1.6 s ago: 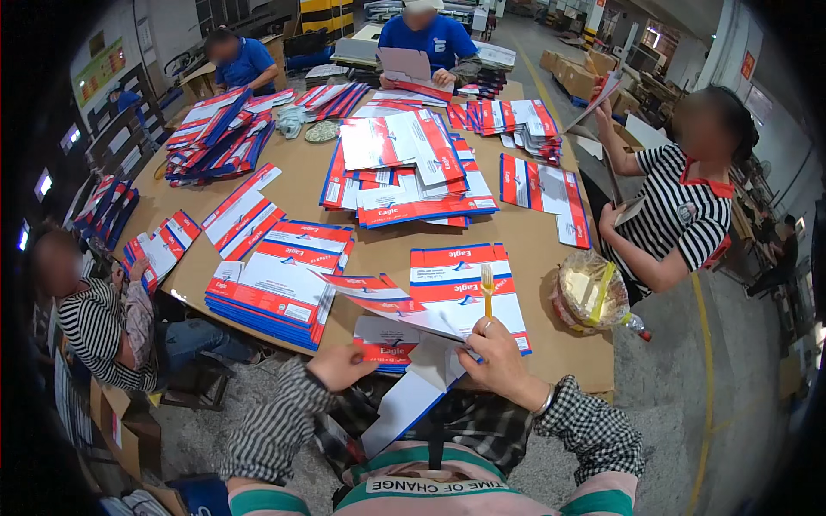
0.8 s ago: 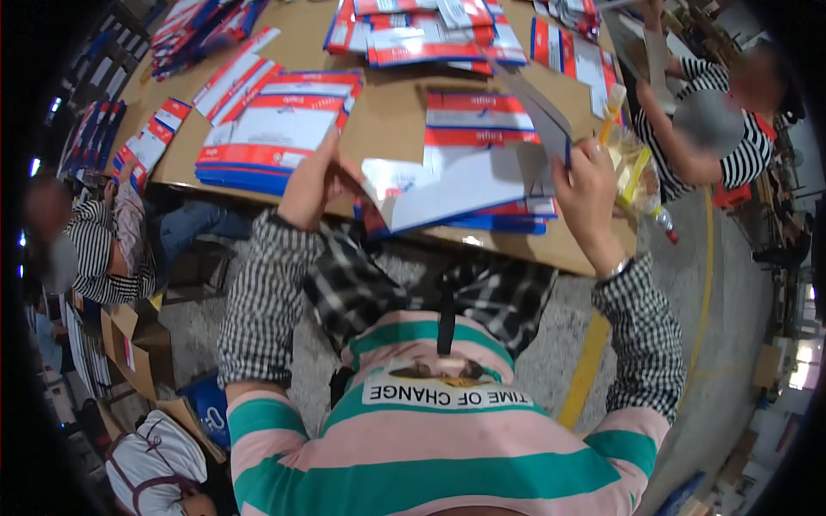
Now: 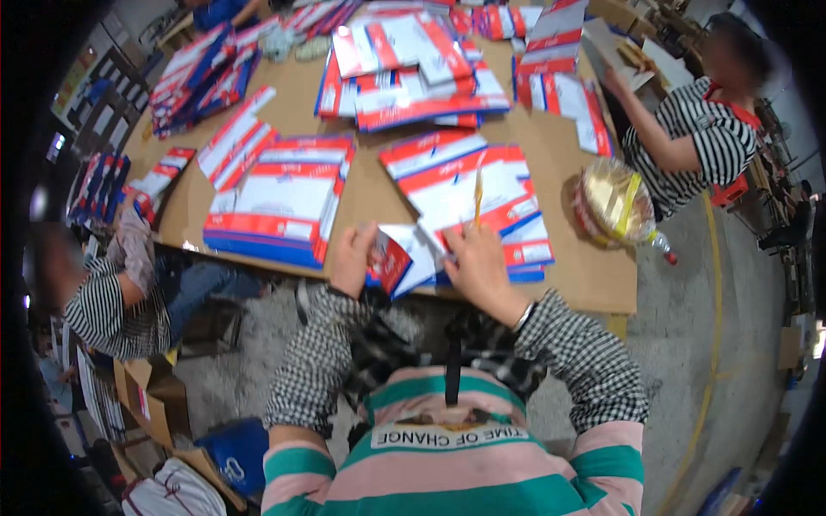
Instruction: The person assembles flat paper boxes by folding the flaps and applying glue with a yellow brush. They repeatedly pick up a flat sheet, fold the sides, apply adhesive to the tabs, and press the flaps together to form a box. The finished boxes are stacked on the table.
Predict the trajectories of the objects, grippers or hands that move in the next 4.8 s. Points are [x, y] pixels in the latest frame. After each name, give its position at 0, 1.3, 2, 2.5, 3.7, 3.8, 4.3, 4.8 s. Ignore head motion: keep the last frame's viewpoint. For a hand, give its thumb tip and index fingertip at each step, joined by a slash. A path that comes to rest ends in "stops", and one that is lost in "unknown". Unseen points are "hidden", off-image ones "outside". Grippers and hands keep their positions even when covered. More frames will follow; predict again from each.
red, white and blue Eagle paper box blank: [445, 200] [450, 195] [435, 205] [438, 195] [412, 235] [408, 241] [441, 250] [439, 253]
yellow glue brush: [479, 196] [471, 210] [482, 192] [491, 196] [455, 235] [451, 241] [488, 242] [518, 231]
left hand: [370, 225]/[374, 233] [419, 249]/[387, 238] [411, 268]/[367, 243] [410, 228]/[379, 204] [380, 329]/[367, 333] [379, 334]/[368, 338] [395, 336]/[376, 349] [396, 335]/[380, 349]
right hand: [451, 258]/[452, 238] [444, 265]/[449, 242] [444, 250]/[450, 234] [459, 249]/[463, 226] [436, 301]/[426, 278] [437, 307]/[427, 286] [450, 299]/[444, 273] [473, 278]/[482, 245]

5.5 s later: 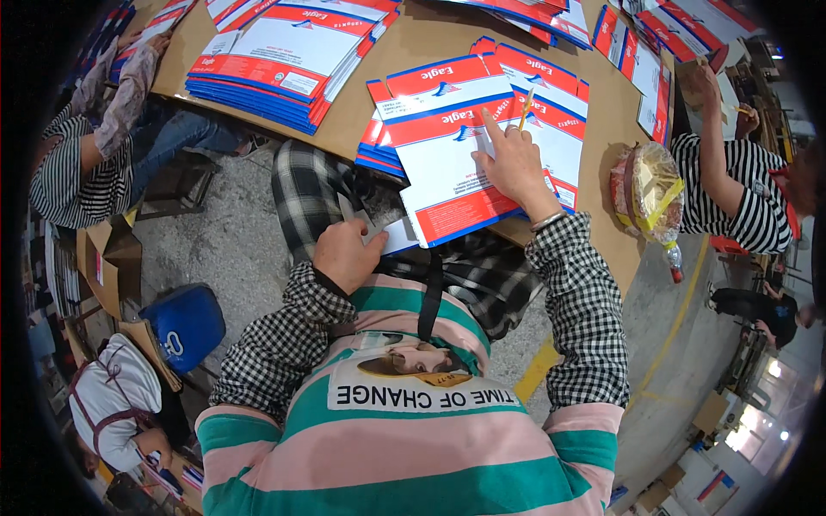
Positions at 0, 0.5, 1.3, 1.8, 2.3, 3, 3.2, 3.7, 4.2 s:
red, white and blue Eagle paper box blank: [452, 152] [463, 155] [487, 161] [467, 161] [466, 163] [466, 157] [466, 157] [484, 156] [485, 158]
yellow glue brush: [527, 110] [607, 130] [649, 234] stops
left hand: [384, 236]/[362, 235] [379, 231]/[361, 217] [378, 179]/[366, 161] [465, 196]/[454, 136] [466, 195]/[454, 136] unknown
right hand: [480, 154]/[488, 112] [551, 145]/[558, 126] [666, 257]/[662, 243] [503, 154]/[508, 123] [499, 163]/[492, 134] [499, 149]/[517, 112] [498, 159]/[504, 125] [613, 319]/[600, 314] [624, 306]/[615, 278]

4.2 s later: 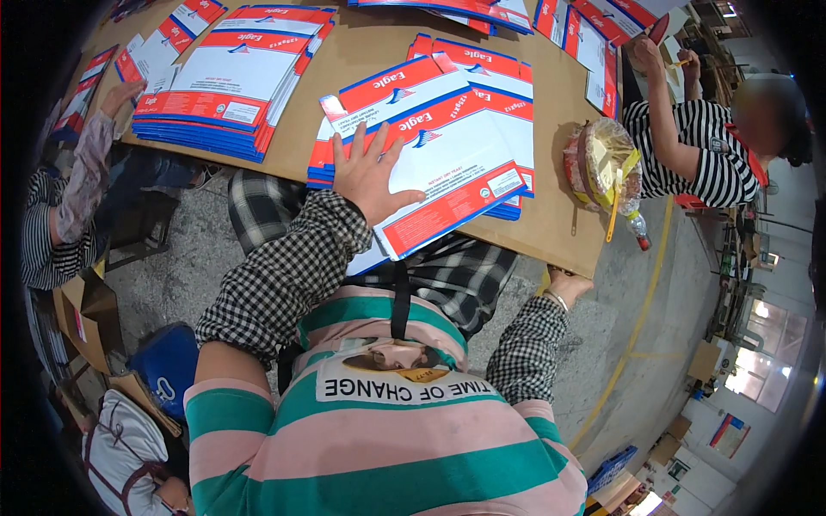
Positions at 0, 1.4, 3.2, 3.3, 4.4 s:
red, white and blue Eagle paper box blank: [432, 157] [437, 165] [575, 107] [575, 107] [565, 96]
left hand: [416, 195]/[396, 137] [326, 155]/[329, 159] [582, 79]/outside [585, 83]/outside outside
right hand: [597, 281]/[584, 253] [531, 230]/[517, 253] [612, 247]/[573, 204] [612, 246]/[572, 204] [607, 225]/[574, 220]

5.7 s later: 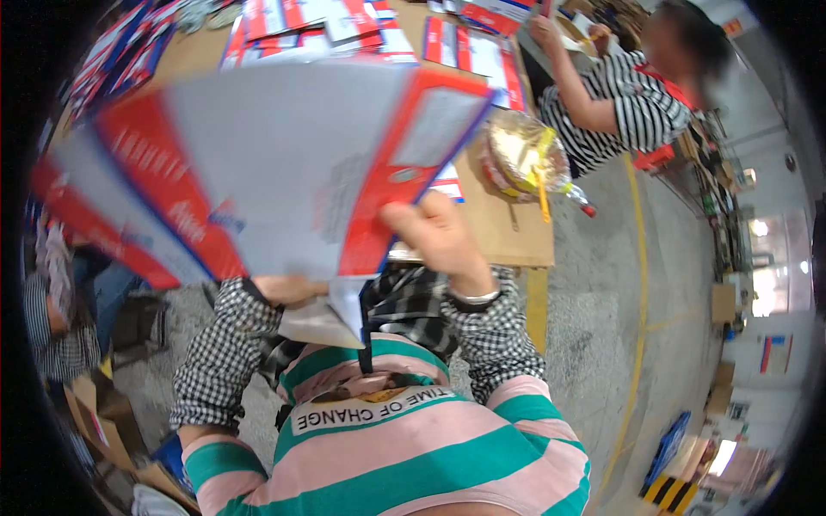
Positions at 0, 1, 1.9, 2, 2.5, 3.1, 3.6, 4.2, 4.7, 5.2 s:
red, white and blue Eagle paper box blank: [277, 174] [345, 144] [327, 157] [334, 163] [337, 184] [361, 200] [374, 203] [394, 215] stops
yellow glue brush: [542, 193] [542, 193] [542, 193] [542, 193] [555, 153] [395, 279] [373, 281] [345, 298] [339, 303] [349, 302]
left hand: [340, 287]/[340, 267] [335, 272]/[322, 275] [328, 289]/[320, 271] [328, 296]/[318, 278] [322, 305]/[312, 286] [321, 311]/[323, 292] [315, 316]/[320, 303] [324, 322]/[336, 308] [328, 317]/[337, 308] [327, 319]/[327, 314]
right hand: [388, 208]/[380, 213] [377, 237]/[390, 225] [514, 211]/[503, 216] [543, 209]/[531, 212] [580, 173]/[575, 163] [423, 257]/[416, 251] [390, 263]/[376, 236] [334, 284]/[326, 274] [328, 294]/[318, 289] [337, 294]/[329, 289]

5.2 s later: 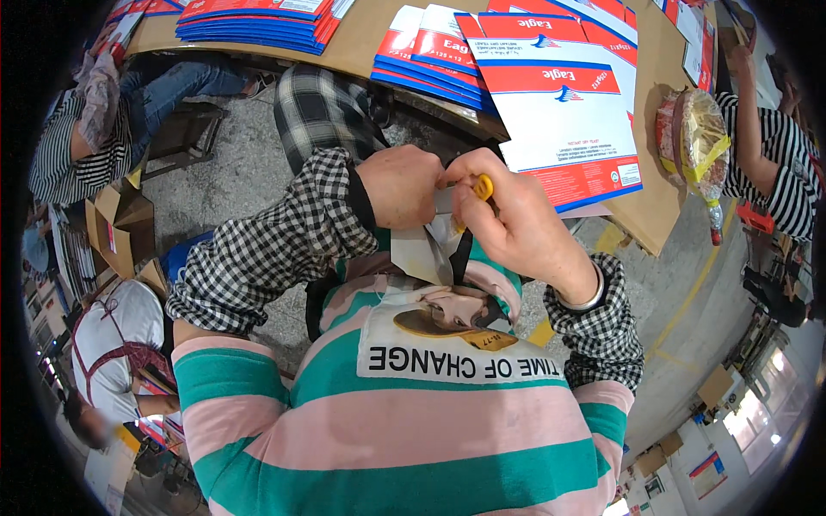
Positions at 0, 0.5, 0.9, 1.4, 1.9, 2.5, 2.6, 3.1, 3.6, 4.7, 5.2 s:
red, white and blue Eagle paper box blank: [558, 119] [559, 118] [556, 117] [559, 115] [543, 49] outside stops
yellow glue brush: [471, 206] [467, 203] [470, 204] [498, 204] [743, 276] [687, 258] [647, 231] [581, 217] [588, 225] [590, 218] [588, 215]
left hand: [420, 204]/[421, 196] [421, 206]/[424, 197] [424, 207]/[428, 196] [421, 206]/[432, 196] [426, 139]/[440, 137] [410, 33]/[405, 51] [349, 57]/[352, 60] [332, 112]/[302, 90] [319, 125]/[296, 106] [313, 117]/[288, 104] [319, 112]/[289, 96]
right hand: [465, 194]/[454, 181] [456, 198]/[448, 185] [465, 193]/[456, 181] [499, 186]/[489, 170] [762, 317]/[771, 296] [717, 284]/[720, 263] [689, 249]/[687, 230] [621, 212]/[613, 192] [625, 217]/[612, 197] [625, 212]/[615, 195] [623, 209]/[613, 194]

